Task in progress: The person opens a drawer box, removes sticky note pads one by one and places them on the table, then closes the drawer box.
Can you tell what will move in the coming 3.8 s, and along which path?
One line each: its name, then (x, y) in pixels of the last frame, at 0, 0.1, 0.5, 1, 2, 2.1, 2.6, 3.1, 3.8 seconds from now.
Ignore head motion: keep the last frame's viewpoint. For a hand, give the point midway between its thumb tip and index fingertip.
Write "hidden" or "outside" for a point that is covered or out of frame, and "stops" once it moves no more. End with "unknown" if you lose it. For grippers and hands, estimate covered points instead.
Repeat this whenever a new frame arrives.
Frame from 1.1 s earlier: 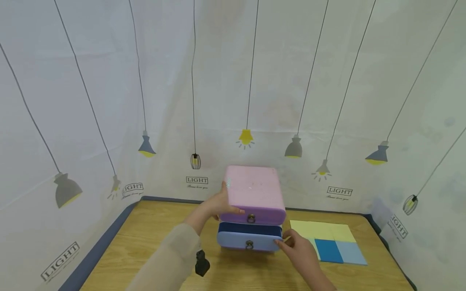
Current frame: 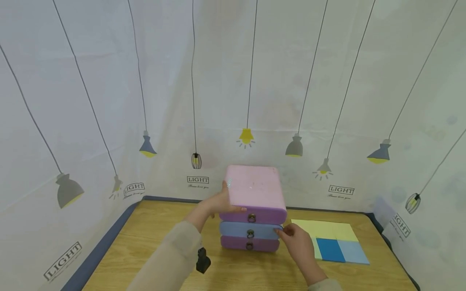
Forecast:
purple plastic drawer: (250, 244) (250, 244) (250, 244) (250, 244) (250, 242) (251, 242) (249, 247) (249, 253) (248, 259)
left hand: (235, 189) (235, 186) (234, 183) stops
right hand: (277, 226) (277, 226) (277, 225) (272, 230) (248, 251) (249, 251) (250, 253) (251, 264) (249, 274)

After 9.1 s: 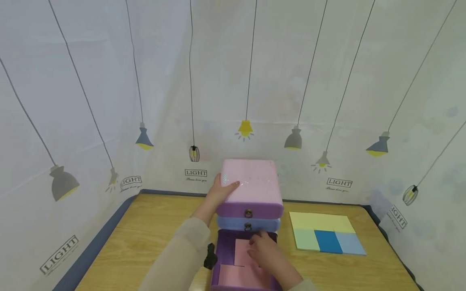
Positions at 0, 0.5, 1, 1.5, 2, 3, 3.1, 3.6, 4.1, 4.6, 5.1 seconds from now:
pink sticky note pad: (246, 253) (245, 254) (247, 253) (264, 247) (284, 243) (301, 259) (304, 261) (309, 265) (312, 263) stops
right hand: (249, 242) (252, 251) (256, 252) (271, 244) (290, 240) (305, 254) (307, 257) (311, 262) (305, 262) (306, 265) (303, 262)

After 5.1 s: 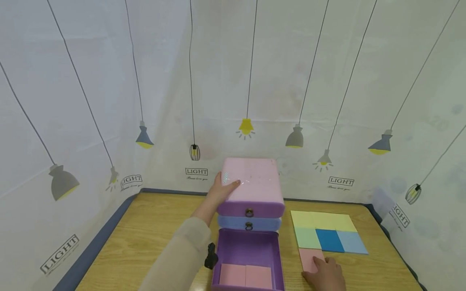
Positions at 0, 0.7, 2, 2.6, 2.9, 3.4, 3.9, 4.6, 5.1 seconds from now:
right hand: (304, 261) (305, 262) (271, 247) (248, 247) (240, 253) (234, 262) (232, 263) (233, 265) (233, 269)

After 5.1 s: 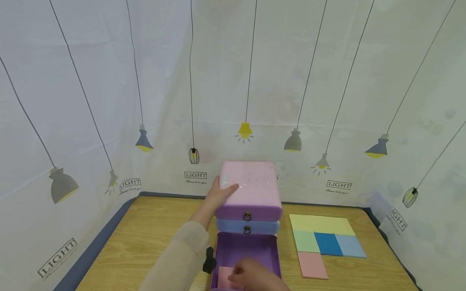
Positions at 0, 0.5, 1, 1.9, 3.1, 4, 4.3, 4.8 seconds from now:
pink sticky note pad: (230, 278) (231, 277) (245, 269) (268, 264) (294, 265) (313, 270) (316, 271) (324, 271)
right hand: (232, 272) (240, 270) (251, 258) (271, 250) (298, 251) (314, 258) (317, 258) (326, 260)

